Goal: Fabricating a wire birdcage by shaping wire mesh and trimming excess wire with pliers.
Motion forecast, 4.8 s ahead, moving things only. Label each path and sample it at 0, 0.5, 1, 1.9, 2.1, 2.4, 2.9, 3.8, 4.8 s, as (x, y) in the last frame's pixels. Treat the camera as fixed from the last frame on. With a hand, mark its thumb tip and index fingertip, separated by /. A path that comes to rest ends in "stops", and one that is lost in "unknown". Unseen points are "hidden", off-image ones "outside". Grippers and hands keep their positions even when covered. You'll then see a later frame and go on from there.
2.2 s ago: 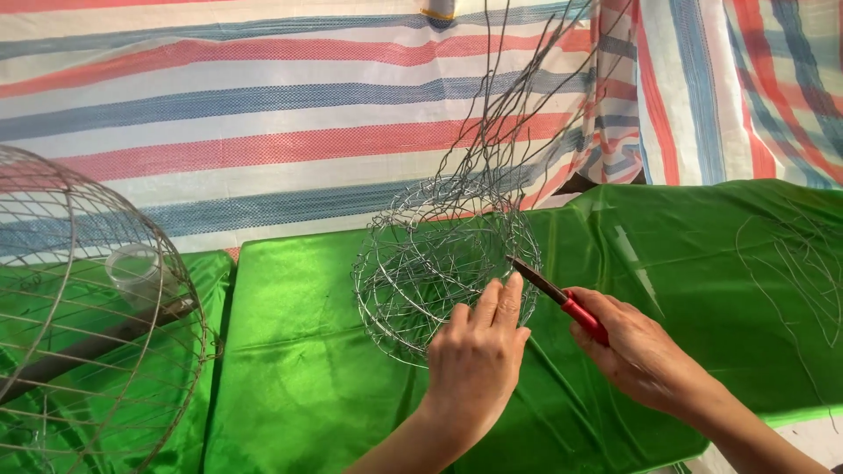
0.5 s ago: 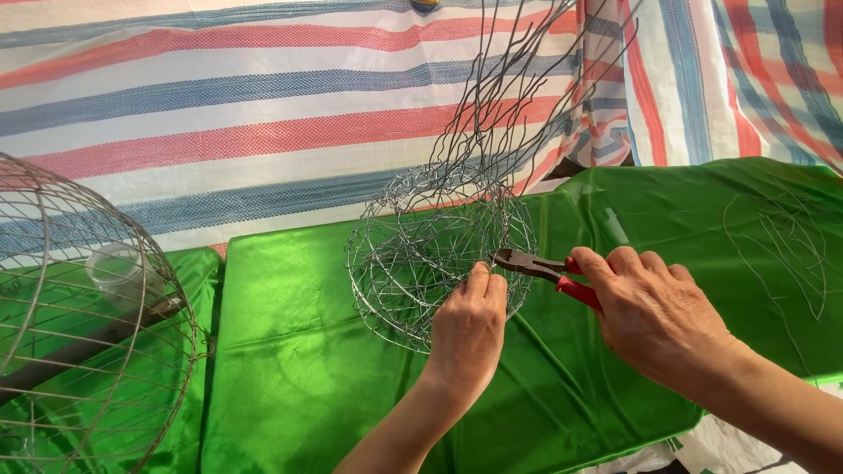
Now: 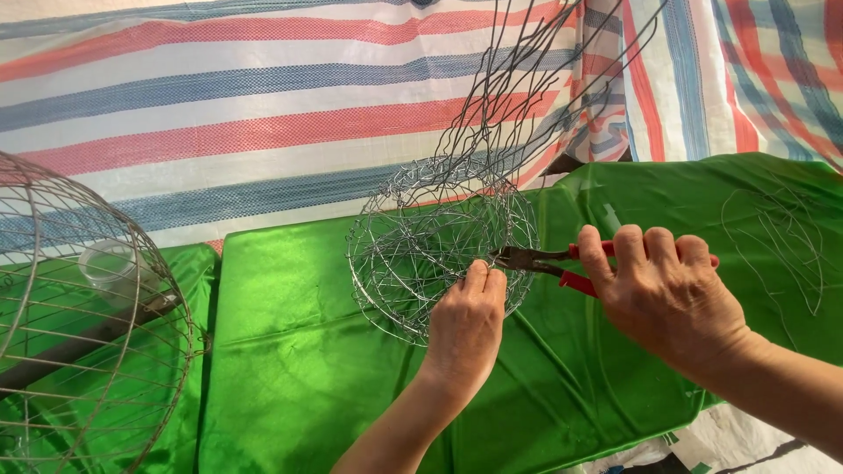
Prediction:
small unfinished silver wire cage: (441, 252) (443, 251) (442, 251) (440, 252) (440, 250) (438, 249) (439, 250) (438, 250) (474, 250)
red-handled cutting pliers: (556, 265) (555, 271) (553, 271) (548, 262) (548, 258) (547, 257) (550, 264) (548, 255) (586, 371)
left hand: (479, 285)/(491, 292) (486, 287)/(494, 287) (486, 288)/(494, 284) (485, 289)/(495, 285) (483, 287)/(493, 286) (481, 288)/(492, 287) (485, 289)/(495, 283) (482, 292)/(496, 290) (489, 311)/(476, 285)
right hand: (602, 250)/(595, 229) (594, 295)/(572, 259) (577, 295)/(570, 262) (572, 282)/(569, 243) (590, 266)/(578, 227) (600, 247)/(575, 223) (586, 291)/(566, 246) (589, 241)/(580, 220) (589, 396)/(566, 373)

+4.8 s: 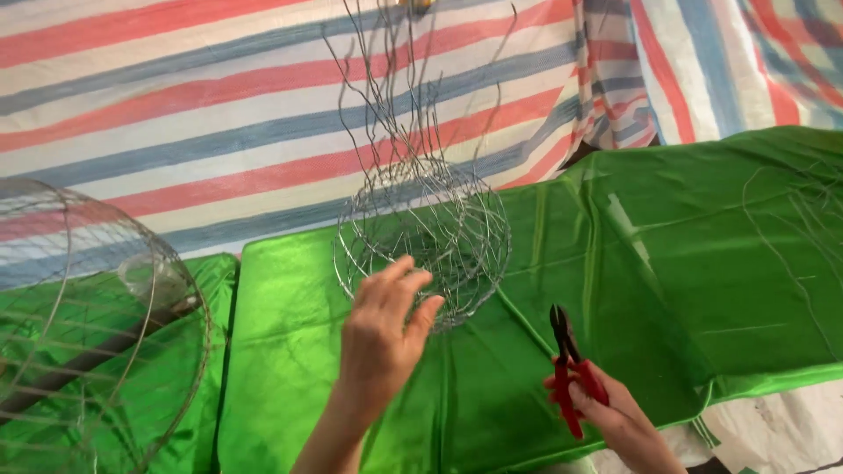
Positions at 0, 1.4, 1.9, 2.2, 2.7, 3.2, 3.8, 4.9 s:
red-handled cutting pliers: (569, 365) (507, 316) (510, 315) (508, 318) stops
left hand: (439, 304)/(424, 279) (413, 304)/(362, 279) (434, 313)/(363, 274) (439, 317)/(368, 270) (415, 311)/(367, 273) (411, 331)/(402, 324) (410, 325)/(401, 316) (442, 303)/(406, 283)
right hand: (569, 389)/(551, 368) (502, 325)/(491, 316) (503, 324)/(496, 314) (502, 325)/(495, 317) (502, 325)/(497, 318) (501, 327)/(496, 321) stops

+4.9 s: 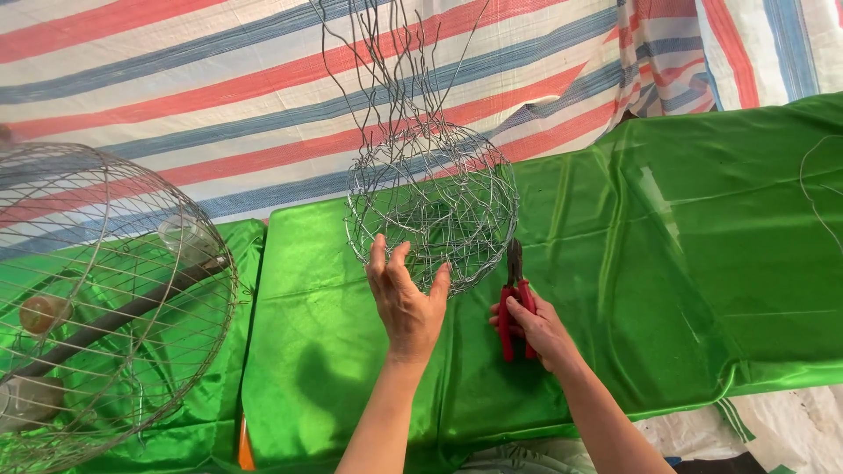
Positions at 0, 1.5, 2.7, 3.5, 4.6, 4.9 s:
small unfinished silver wire cage: (432, 211) (427, 212) (406, 210) (415, 204) stops
red-handled cutting pliers: (515, 294) (524, 284) (467, 249) (452, 278) (453, 288) (451, 288)
left hand: (444, 267)/(407, 245) (416, 267)/(393, 243) (413, 271)/(350, 229) (380, 281)/(337, 256) stops
right hand: (508, 298)/(503, 294) (515, 294)/(513, 280) (463, 268)/(456, 255) (453, 287)/(446, 257) (453, 295)/(449, 265) (452, 296)/(447, 264)

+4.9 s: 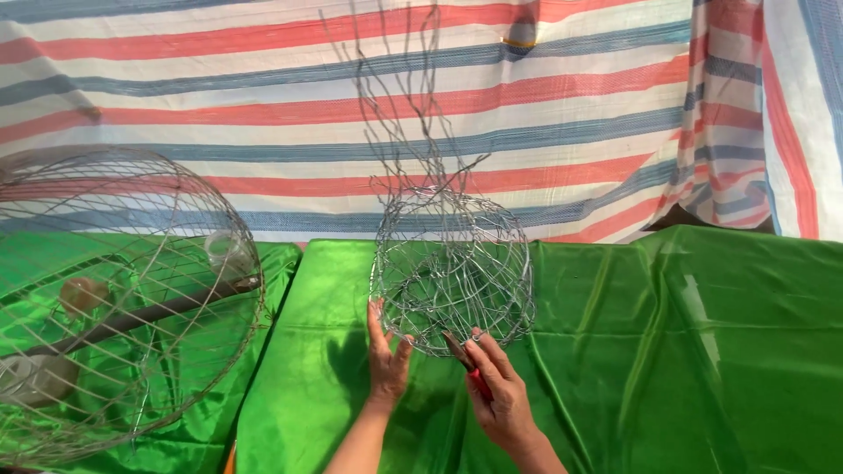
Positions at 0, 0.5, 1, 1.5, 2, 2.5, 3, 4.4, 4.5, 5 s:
small unfinished silver wire cage: (452, 273) (455, 269) (456, 269) (444, 270) (454, 273) (445, 269) (449, 286) (468, 308) (467, 309) (476, 304)
red-handled cutting pliers: (469, 366) (464, 374) (468, 374) (471, 373) (483, 375) (475, 360) (517, 351) (581, 357) (575, 362) (596, 340)
left hand: (403, 339)/(369, 299) (402, 333)/(373, 297) (401, 332)/(373, 297) (390, 335)/(368, 299) (382, 328)/(366, 298) (383, 327)/(366, 291) (398, 373)/(377, 323) (369, 353)/(358, 330) (365, 338)/(359, 319) (396, 347)/(378, 311)
right hand: (468, 374)/(470, 341) (459, 381)/(469, 344) (457, 385)/(468, 349) (464, 384)/(472, 347) (471, 383)/(492, 353) (468, 378)/(478, 345) (512, 367)/(510, 338) (579, 368)/(573, 342) (574, 372)/(568, 345) (591, 356)/(587, 326)

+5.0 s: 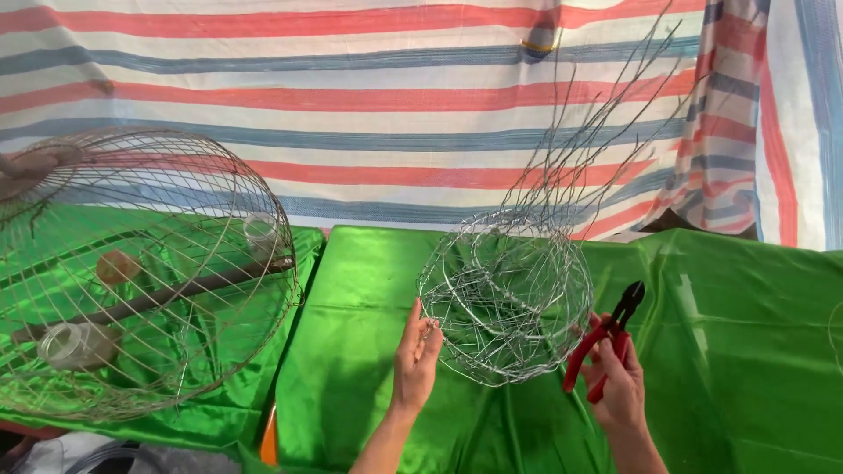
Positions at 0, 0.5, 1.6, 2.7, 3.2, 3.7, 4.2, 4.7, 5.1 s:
small unfinished silver wire cage: (504, 298) (504, 296) (487, 307) (486, 307) (483, 307) (486, 310) (494, 312) stops
red-handled cutting pliers: (609, 333) (611, 304) (604, 365) (552, 391) (562, 393) (571, 390) (564, 399) stops
left hand: (436, 332)/(416, 300) (450, 363)/(438, 328) (486, 422)/(473, 393) (455, 336)/(442, 311) (426, 335)/(414, 311) (531, 313)/(525, 300) (519, 309)/(535, 287) (535, 310)/(531, 298) (527, 301)/(508, 289)
right hand: (604, 346)/(601, 320) (604, 313)/(604, 289) (600, 380)/(596, 347) (553, 411)/(544, 370) (562, 410)/(554, 370) (569, 406)/(562, 367) (561, 415)/(553, 381) stops

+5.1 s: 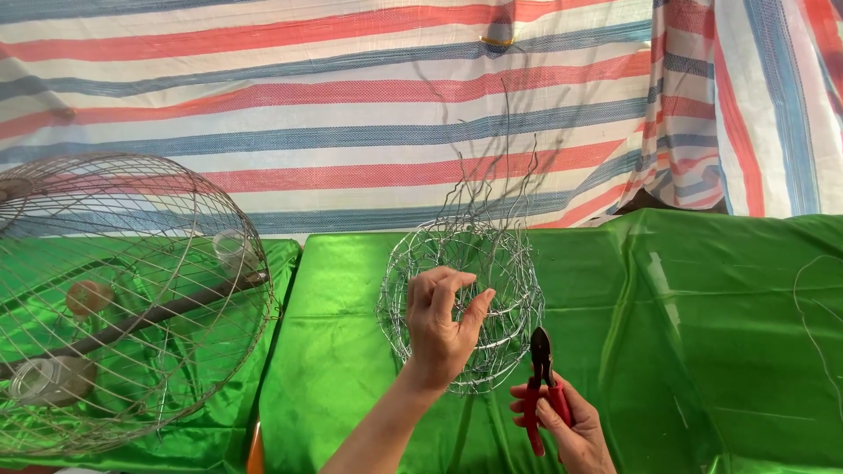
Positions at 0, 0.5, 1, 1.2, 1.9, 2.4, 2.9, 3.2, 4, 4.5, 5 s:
small unfinished silver wire cage: (461, 305) (459, 306) (462, 304) (461, 302) (436, 309) (440, 310) (448, 311) (449, 314) (443, 314) (441, 317) (422, 326)
red-handled cutting pliers: (543, 386) (545, 389) (544, 351) (536, 337) (500, 251) (551, 300) (552, 347) (555, 360) (560, 382) (560, 382) hidden
left hand: (490, 291)/(469, 280) (481, 296)/(459, 266) (386, 282)/(381, 263) (391, 297)/(393, 277) (433, 383)/(401, 347) (441, 379)/(437, 374) (447, 387)/(432, 359) (455, 388)/(437, 359) (371, 343)/(350, 307) (392, 363)/(383, 332) (419, 417)/(399, 380)
right hand: (541, 403)/(532, 371) (546, 407)/(540, 372) (547, 360)/(540, 329) (538, 347)/(534, 315) (504, 260)/(490, 247) (552, 319)/(552, 293) (556, 370)/(559, 337) (549, 373)/(554, 335) (514, 379)/(533, 329) (524, 356)/(527, 316) (506, 305)/(502, 288)

